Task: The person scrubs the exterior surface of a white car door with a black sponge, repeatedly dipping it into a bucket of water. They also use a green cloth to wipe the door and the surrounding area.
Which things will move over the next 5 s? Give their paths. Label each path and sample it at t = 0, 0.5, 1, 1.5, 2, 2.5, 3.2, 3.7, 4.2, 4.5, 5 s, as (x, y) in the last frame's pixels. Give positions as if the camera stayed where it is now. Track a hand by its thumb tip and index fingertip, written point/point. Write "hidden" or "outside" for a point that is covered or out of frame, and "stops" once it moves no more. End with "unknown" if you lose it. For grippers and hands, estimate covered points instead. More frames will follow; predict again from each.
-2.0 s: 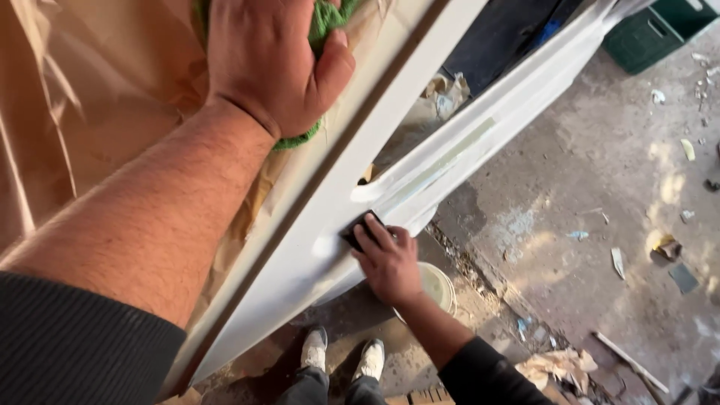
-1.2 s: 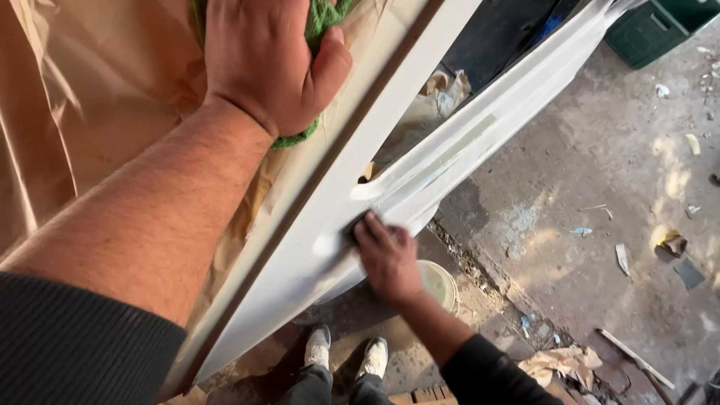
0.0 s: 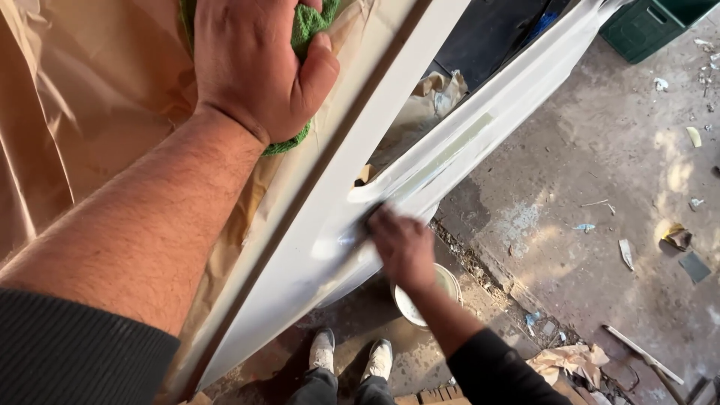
black sanding sponge: (376, 219) (362, 232) (359, 227) (391, 220) (381, 219) (362, 233) (395, 214) (365, 242) (367, 241) (372, 242) (378, 233)
right hand: (369, 245)/(369, 223) (368, 248)/(360, 226) (366, 246)/(370, 221) (374, 242)/(374, 219) (368, 247)/(371, 224) (366, 250)/(366, 227) (381, 232)/(384, 213) (354, 263)/(357, 239) (359, 263)/(359, 239) (363, 263)/(363, 240) (368, 253)/(371, 228)

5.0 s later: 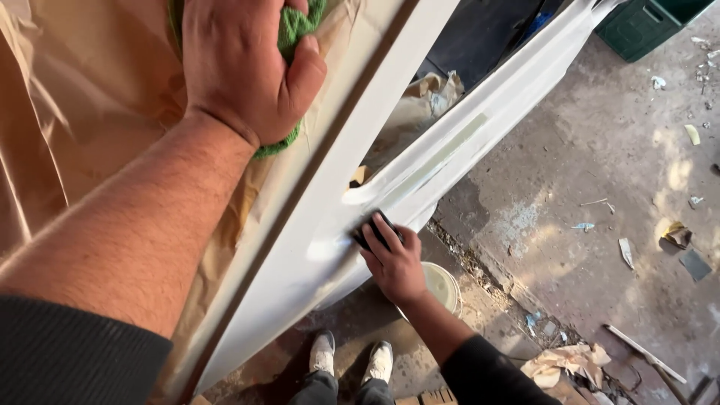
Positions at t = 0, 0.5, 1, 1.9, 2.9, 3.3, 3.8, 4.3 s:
black sanding sponge: (372, 230) (371, 221) (371, 221) (367, 223) (381, 215) (356, 235) (355, 223) (381, 213)
left hand: (300, 48)/(293, 22) (290, 47)/(291, 17) (286, 43)/(286, 10) (287, 47)/(287, 12) (290, 47)/(281, 18) (286, 47)/(279, 18) (282, 48)/(277, 7) (282, 49)/(280, 20)
right hand: (363, 250)/(364, 225) (361, 244)/(363, 220) (362, 248)/(364, 227) (356, 253)/(355, 227) (376, 232)/(385, 210) (352, 254)/(354, 230) (365, 239)/(358, 222) (369, 233)/(374, 210)

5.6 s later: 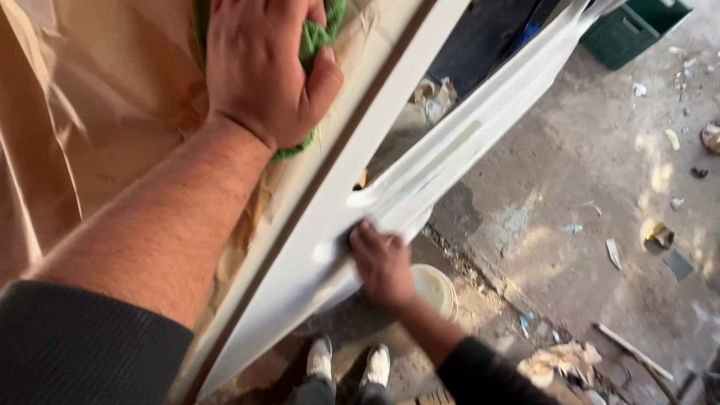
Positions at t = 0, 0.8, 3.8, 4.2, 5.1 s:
black sanding sponge: (358, 236) (389, 216) (413, 300) (434, 297) (441, 313)
left hand: (319, 56)/(312, 29) (323, 63)/(314, 34) (425, 338)/(431, 321) (431, 269)/(434, 279) (431, 306)/(429, 304)
right hand: (363, 252)/(362, 229) (376, 240)/(374, 218) (420, 285)/(419, 288) (438, 296)/(434, 292) (428, 317)/(448, 306)

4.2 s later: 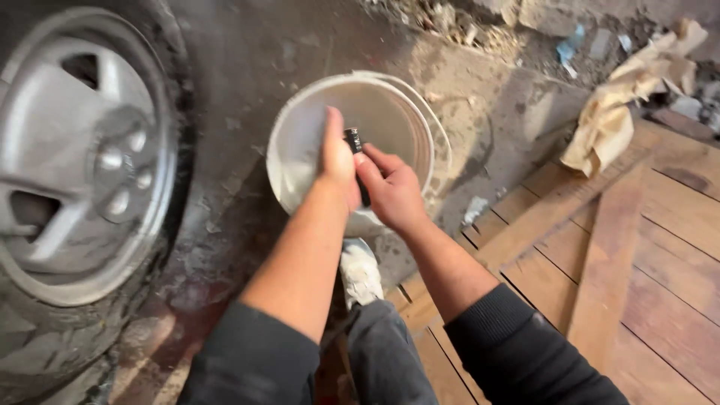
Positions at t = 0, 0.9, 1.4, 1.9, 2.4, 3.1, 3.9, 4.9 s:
black sanding sponge: (357, 163) (391, 178) (384, 186) (379, 188) (370, 163) (405, 150) hidden hidden
left hand: (319, 113)/(353, 119) (366, 181)/(370, 171) (361, 208)/(347, 187) (357, 216)/(350, 197) (348, 206)/(348, 187) (321, 289)/(294, 246) unknown
right hand: (357, 159)/(354, 152) (376, 201)/(393, 157) (376, 212)/(393, 172) (373, 212)/(393, 173) (362, 185)/(379, 147) (429, 109)/(380, 130) unknown

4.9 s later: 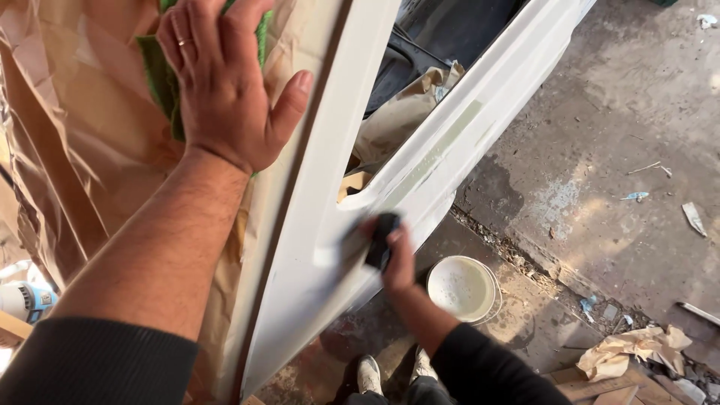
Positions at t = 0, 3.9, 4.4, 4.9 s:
black sanding sponge: (382, 240) (374, 224) (364, 228) (354, 249)
right hand: (395, 234)/(381, 219) (370, 252)/(366, 227) (361, 259)/(358, 235) (358, 266)/(356, 240)

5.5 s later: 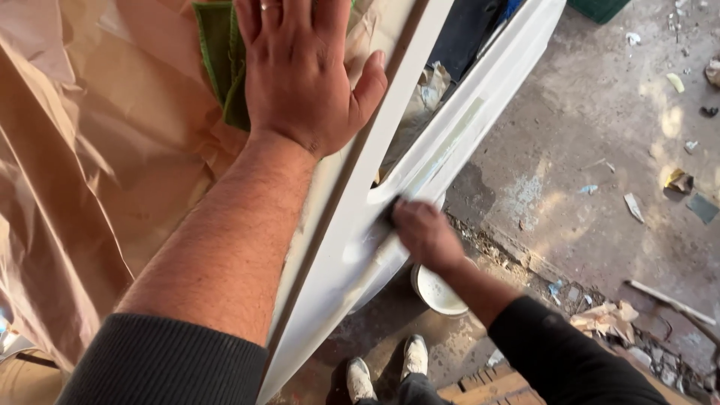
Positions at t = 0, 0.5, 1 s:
black sanding sponge: (394, 213) (386, 224) (405, 201)
right hand: (393, 239)/(390, 215) (392, 239)/(387, 217) (400, 226)/(398, 206)

